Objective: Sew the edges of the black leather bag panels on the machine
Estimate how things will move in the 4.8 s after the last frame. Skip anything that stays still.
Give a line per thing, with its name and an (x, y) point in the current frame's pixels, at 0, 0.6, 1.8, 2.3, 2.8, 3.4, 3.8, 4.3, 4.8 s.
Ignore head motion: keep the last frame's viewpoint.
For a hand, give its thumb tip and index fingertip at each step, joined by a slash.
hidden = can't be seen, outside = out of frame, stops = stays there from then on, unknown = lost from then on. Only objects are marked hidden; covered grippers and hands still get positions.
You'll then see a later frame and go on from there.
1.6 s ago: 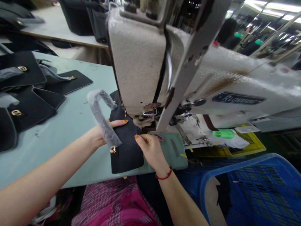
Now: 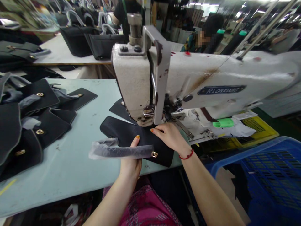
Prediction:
black leather bag panel with wrapped handle: (136, 140) (135, 136) (131, 135) (130, 137) (130, 137) (130, 138) (130, 137) (128, 134) (124, 129)
left hand: (140, 136)/(138, 130) (135, 130)/(135, 125) (115, 151)/(127, 142) unknown
right hand: (152, 129)/(160, 138) (149, 130)/(157, 140) (145, 144)/(139, 151) (145, 144)/(143, 156) (148, 148)/(146, 156) (146, 144)/(145, 156) (148, 146)/(148, 156) (146, 139)/(144, 148) (148, 150)/(145, 155)

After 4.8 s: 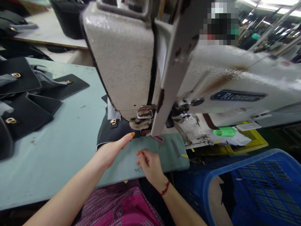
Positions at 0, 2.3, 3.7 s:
black leather bag panel with wrapped handle: (115, 127) (104, 146) (96, 152)
left hand: (132, 135)/(126, 143) (139, 159)/(140, 151) (124, 148)/(125, 123)
right hand: (140, 154)/(136, 158) (148, 150)/(146, 146) (137, 142)/(145, 154)

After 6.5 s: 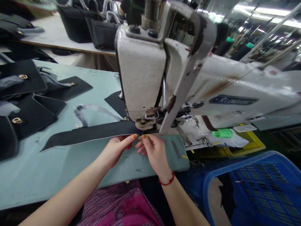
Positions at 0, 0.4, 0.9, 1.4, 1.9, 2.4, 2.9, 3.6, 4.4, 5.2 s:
left hand: (136, 134)/(137, 137) (139, 135)/(140, 137) (139, 133)/(142, 134) (137, 132)/(142, 131) (137, 131)/(141, 130) (135, 132)/(136, 140) (135, 128)/(134, 135) (139, 130)/(135, 135) (140, 131)/(136, 134) (138, 133)/(136, 133)
right hand: (144, 135)/(138, 139) (144, 135)/(141, 131) (141, 135)/(141, 130) (140, 133)/(137, 126) (141, 131)/(140, 127) (142, 133)/(140, 130) (145, 134)/(140, 130) (145, 134)/(140, 132) (144, 134)/(141, 131) (147, 136)/(143, 133)

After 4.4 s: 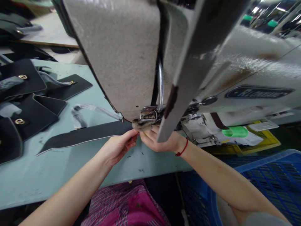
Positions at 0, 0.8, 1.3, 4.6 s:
black leather bag panel with wrapped handle: (89, 134) (87, 137) (87, 137) (140, 181)
left hand: (140, 131)/(137, 134) (138, 133)/(137, 133) (138, 132)/(137, 133) (141, 130)/(144, 120)
right hand: (144, 135)/(142, 131) (148, 137)/(144, 133) (147, 137)/(143, 132) (139, 137)/(148, 148)

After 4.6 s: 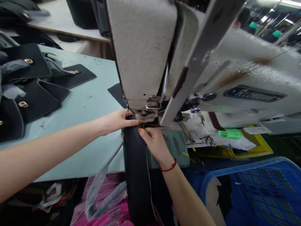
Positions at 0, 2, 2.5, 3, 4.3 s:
black leather bag panel with wrapped handle: (136, 169) hidden (110, 171) (112, 177) (113, 103)

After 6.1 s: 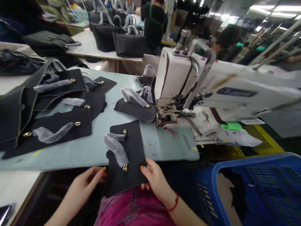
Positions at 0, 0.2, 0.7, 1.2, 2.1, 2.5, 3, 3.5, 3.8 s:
black leather bag panel with wrapped handle: (126, 157) (126, 153) (113, 148) (126, 152) (108, 158) (114, 151) outside (141, 206) (129, 203)
right hand: (140, 167)/(137, 164) (148, 153)/(147, 148) (149, 165)/(141, 170) (143, 162)/(147, 175) (86, 200)/(90, 183) (98, 182)/(92, 182) outside (164, 182)/(158, 184) (162, 181)/(148, 164)

